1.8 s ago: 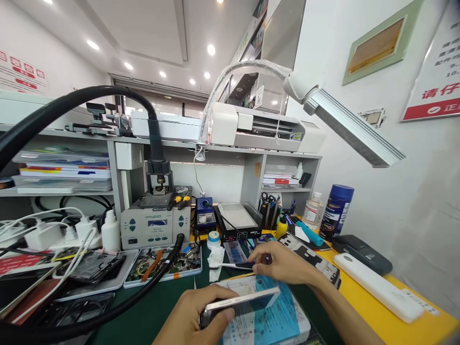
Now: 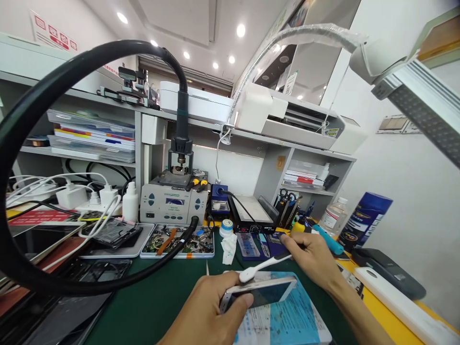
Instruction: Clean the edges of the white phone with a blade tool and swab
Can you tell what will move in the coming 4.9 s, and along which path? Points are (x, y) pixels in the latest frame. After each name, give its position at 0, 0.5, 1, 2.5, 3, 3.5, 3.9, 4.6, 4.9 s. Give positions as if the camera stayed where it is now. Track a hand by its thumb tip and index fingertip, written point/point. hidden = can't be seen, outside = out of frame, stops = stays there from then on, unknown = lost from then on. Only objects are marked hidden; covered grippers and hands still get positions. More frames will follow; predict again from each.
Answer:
left hand: (260, 287)/(261, 294) (259, 290)/(263, 289) (261, 290)/(263, 288) (254, 297)/(257, 288) (256, 297)/(258, 289) (254, 293)/(260, 291) (259, 288)/(262, 287) (252, 293)/(260, 298) (254, 292)/(261, 293)

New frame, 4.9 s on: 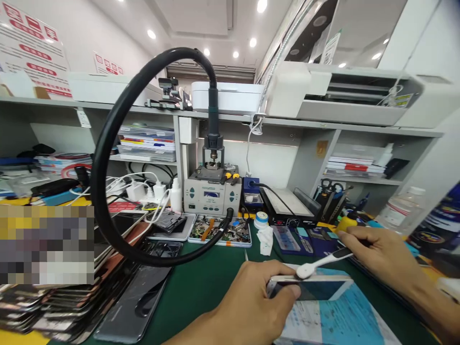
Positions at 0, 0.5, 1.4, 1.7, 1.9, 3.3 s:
white toothbrush with dark grip: (318, 264) (319, 264) (317, 263) (307, 265) (319, 263) (314, 265)
left hand: (303, 286)/(309, 288) (309, 282)/(311, 286) (310, 280)/(308, 287) stops

